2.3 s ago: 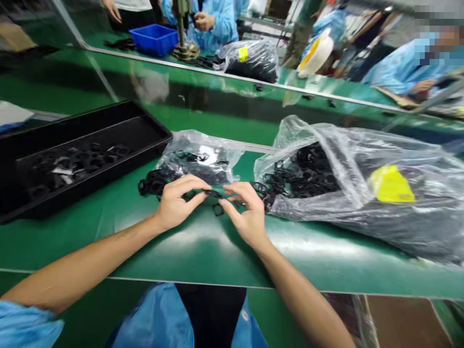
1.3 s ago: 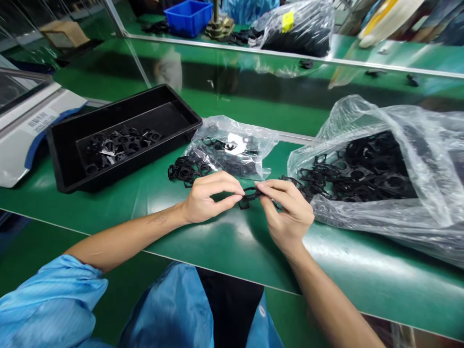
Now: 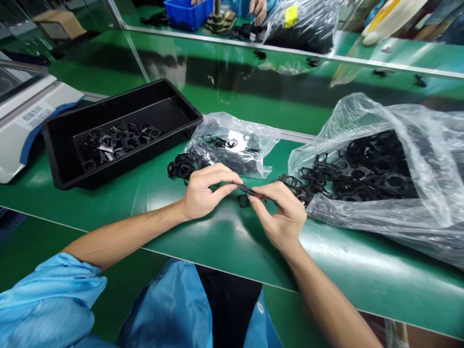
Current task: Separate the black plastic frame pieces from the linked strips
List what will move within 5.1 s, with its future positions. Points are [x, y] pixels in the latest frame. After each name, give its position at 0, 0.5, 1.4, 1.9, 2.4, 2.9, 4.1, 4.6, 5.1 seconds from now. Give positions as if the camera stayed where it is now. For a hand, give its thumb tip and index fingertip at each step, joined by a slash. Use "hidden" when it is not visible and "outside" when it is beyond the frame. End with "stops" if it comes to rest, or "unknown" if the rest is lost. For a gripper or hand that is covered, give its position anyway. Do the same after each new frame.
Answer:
left hand: [238, 183]/[241, 184] [244, 188]/[241, 182] [245, 195]/[243, 191] [244, 195]/[243, 190] [246, 191]/[244, 186] [245, 190]/[242, 184] [243, 191]/[249, 186] [246, 189]/[235, 183] [245, 186]/[238, 180]
right hand: [252, 193]/[249, 190] [252, 188]/[257, 192] [247, 190]/[257, 196] [248, 189]/[256, 195] [254, 186]/[257, 194] [252, 186]/[256, 193] [244, 191]/[243, 194] [246, 189]/[244, 191] [248, 188]/[246, 191]

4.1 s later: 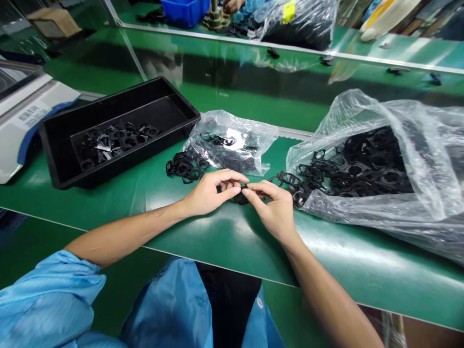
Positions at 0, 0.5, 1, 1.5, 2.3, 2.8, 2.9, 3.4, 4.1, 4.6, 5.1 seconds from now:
left hand: [241, 188]/[248, 183] [244, 186]/[234, 180] [243, 183]/[236, 178] [244, 183]/[237, 179] [244, 191]/[242, 185] [243, 192]/[241, 187] [243, 191]/[240, 184] [245, 185]/[237, 182] [243, 185]/[235, 178] [240, 186]/[235, 181] [241, 187]/[245, 184]
right hand: [243, 188]/[242, 191] [245, 186]/[243, 188] [246, 185]/[245, 188] [249, 183]/[244, 190] [248, 183]/[247, 192] [247, 184]/[244, 190] [248, 185]/[246, 190] [246, 185]/[247, 185] [243, 196]/[245, 181] [243, 192]/[244, 187] [246, 188]/[250, 189]

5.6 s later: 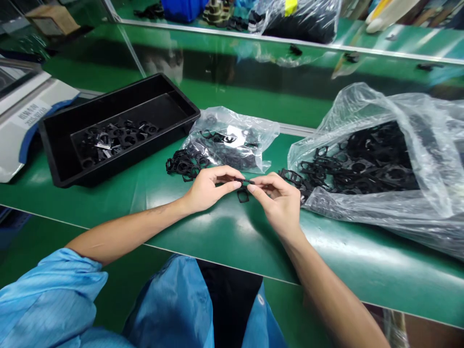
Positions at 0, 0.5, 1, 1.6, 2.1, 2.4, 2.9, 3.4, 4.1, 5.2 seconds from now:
black plastic frame piece: [245, 182] [233, 168] hidden hidden hidden hidden hidden hidden hidden hidden
small black square ring: [243, 195] [243, 194] [241, 191] [234, 198] [235, 198] [236, 206] [247, 188] [247, 182] stops
black plastic frame piece: hidden hidden hidden [269, 191] [272, 191] [274, 193] [252, 187] [251, 181] stops
left hand: [244, 183]/[242, 180] [235, 169]/[232, 164] [115, 123]/[118, 119] [227, 192]/[237, 189] [232, 198]/[232, 198] [237, 198]/[233, 201] [242, 186]/[245, 188] stops
right hand: [246, 183]/[250, 185] [241, 198]/[243, 193] [242, 190]/[243, 198] [274, 177]/[265, 174] [285, 191]/[278, 191] [290, 194]/[278, 191] [248, 186]/[252, 187] [252, 177]/[255, 178] [246, 185]/[254, 184] [248, 184]/[250, 184]

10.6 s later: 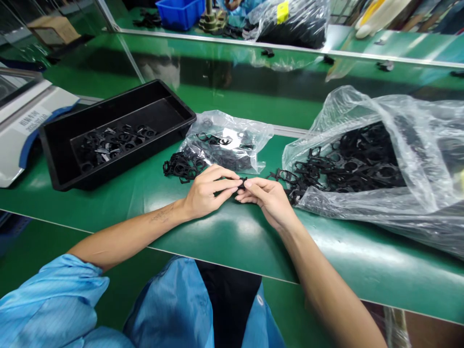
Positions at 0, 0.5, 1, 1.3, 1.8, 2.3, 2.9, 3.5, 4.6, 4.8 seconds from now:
left hand: [236, 186]/[244, 183] [235, 188]/[244, 188] [234, 178]/[230, 176] [234, 178]/[230, 179] [232, 178]/[229, 180] [235, 177]/[231, 178] [233, 177]/[230, 179] [233, 179]/[231, 180] [234, 178]/[235, 178] [233, 181]/[237, 182]

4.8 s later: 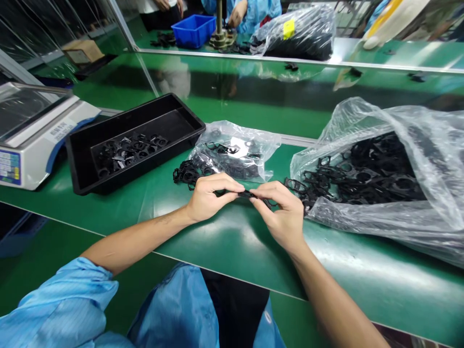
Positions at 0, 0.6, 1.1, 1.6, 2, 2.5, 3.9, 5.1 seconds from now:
left hand: [240, 190]/[244, 192] [242, 193]/[244, 192] [243, 198]/[247, 195] [243, 191]/[242, 190] [244, 194]/[241, 192] [247, 196]/[243, 198] [248, 194]/[241, 200] [248, 198]/[239, 195]
right hand: [251, 194]/[247, 195] [259, 193]/[251, 190] [259, 192]/[253, 189] [253, 193]/[251, 193] [251, 192]/[253, 191] [247, 197]/[240, 196] [245, 198]/[238, 194] [247, 202]/[247, 203]

